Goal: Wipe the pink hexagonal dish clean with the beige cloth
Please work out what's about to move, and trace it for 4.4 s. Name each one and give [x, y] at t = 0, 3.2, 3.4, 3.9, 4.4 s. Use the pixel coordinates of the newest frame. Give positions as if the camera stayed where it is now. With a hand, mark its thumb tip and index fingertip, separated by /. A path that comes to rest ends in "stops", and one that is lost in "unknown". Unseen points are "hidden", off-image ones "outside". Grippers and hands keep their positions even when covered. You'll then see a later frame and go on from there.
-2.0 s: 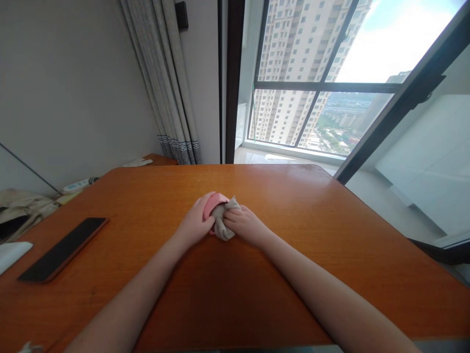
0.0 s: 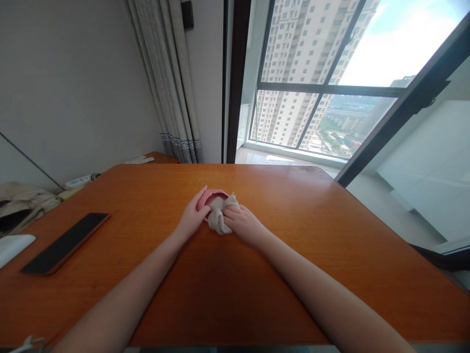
beige cloth: [220, 216] [221, 218] [226, 214] [225, 215] [230, 212]
left hand: [212, 206]/[208, 188] [210, 200]/[213, 199] unknown
right hand: [222, 224]/[221, 225] [219, 224]/[211, 219] [222, 220]/[216, 216] [222, 220]/[217, 217] [224, 222]/[217, 220]

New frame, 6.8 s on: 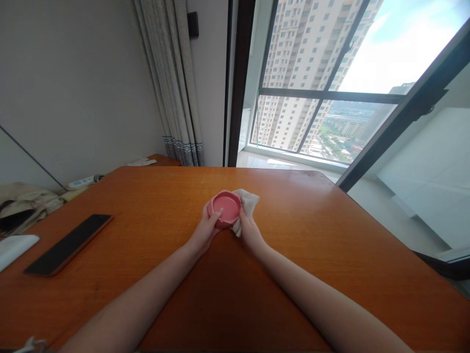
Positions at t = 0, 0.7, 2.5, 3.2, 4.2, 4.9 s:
pink hexagonal dish: [225, 209] [231, 216] [222, 213] [223, 210] [215, 209] [276, 195]
beige cloth: [246, 206] [247, 199] [241, 214] [240, 220] [232, 225] [235, 216]
right hand: [242, 205]/[238, 197] [243, 201]/[236, 197] [236, 207]/[229, 205] [239, 206]/[231, 204] [237, 208]/[227, 211] [286, 189]/[280, 183]

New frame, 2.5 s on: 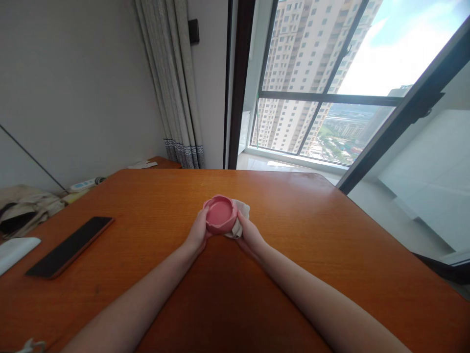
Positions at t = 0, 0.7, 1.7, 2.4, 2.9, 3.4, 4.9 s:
pink hexagonal dish: [221, 215] [222, 212] [215, 211] [275, 197] [298, 201] stops
beige cloth: [240, 216] [239, 222] [231, 227] [234, 218] [232, 220] [233, 237] [224, 224]
left hand: [211, 206]/[214, 204] [215, 208]/[213, 203] [205, 205]/[207, 202] [230, 233]/[232, 218] [227, 234]/[227, 236] [222, 213]/[220, 217] [194, 210]/[191, 212]
right hand: [235, 209]/[228, 207] [238, 208]/[230, 206] [235, 210]/[227, 213] [285, 191]/[279, 185] [312, 198]/[308, 193] [315, 196]/[320, 189] [254, 218]/[254, 206]

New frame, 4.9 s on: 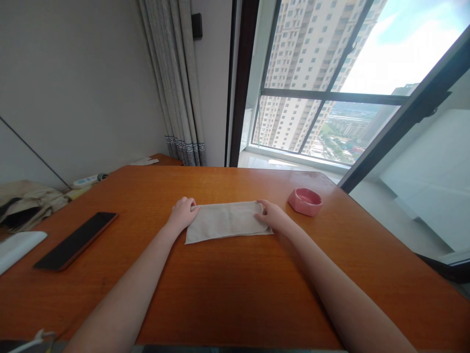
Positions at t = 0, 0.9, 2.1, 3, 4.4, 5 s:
beige cloth: [228, 221] [230, 221] [225, 217] [235, 220] [336, 244] [336, 244]
left hand: [198, 206]/[195, 208] [215, 217]/[217, 208] [203, 204]/[207, 191] [232, 218]/[233, 206] [234, 241]/[241, 237] [235, 238]/[241, 235]
right hand: [258, 216]/[257, 203] [243, 215]/[251, 203] [245, 219]/[243, 217] [248, 209]/[244, 205] [232, 235]/[217, 223] [244, 222]/[238, 204]

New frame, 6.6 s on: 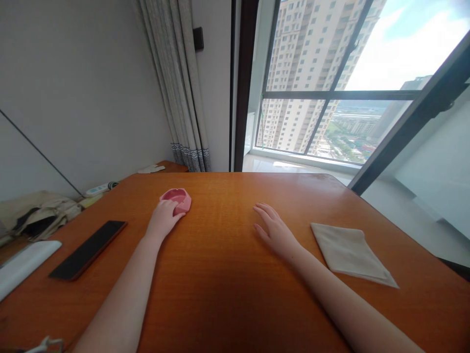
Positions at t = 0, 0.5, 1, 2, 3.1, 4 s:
beige cloth: [350, 253] [350, 253] [268, 251] [148, 249] stops
left hand: [185, 213]/[180, 210] [182, 214]/[178, 206] [230, 231]/[235, 224] [173, 240]/[175, 231] [245, 225]/[251, 222] [184, 208]/[175, 200]
right hand: [258, 225]/[252, 207] [299, 210]/[292, 204] unknown

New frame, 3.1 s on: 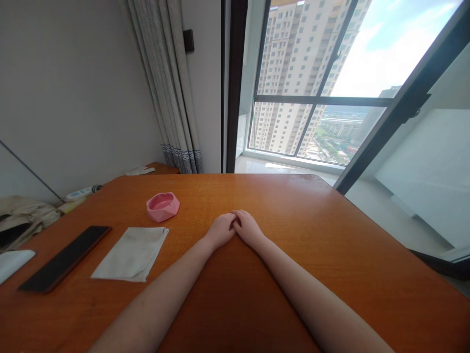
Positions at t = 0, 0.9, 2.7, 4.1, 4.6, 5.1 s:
pink hexagonal dish: [163, 207] [165, 205] [226, 217] [218, 208] stops
beige cloth: [133, 253] [133, 253] [164, 247] [228, 216] [228, 219] [229, 220]
left hand: [235, 226]/[241, 223] [172, 210]/[164, 202] [168, 236]/[171, 218] [216, 212]/[215, 206] [218, 214]/[209, 198] [219, 216]/[209, 201]
right hand: [236, 222]/[229, 215] [237, 212]/[233, 213] [239, 213]/[239, 197] [219, 228]/[219, 230] [219, 231]/[216, 230] [220, 229]/[216, 226]

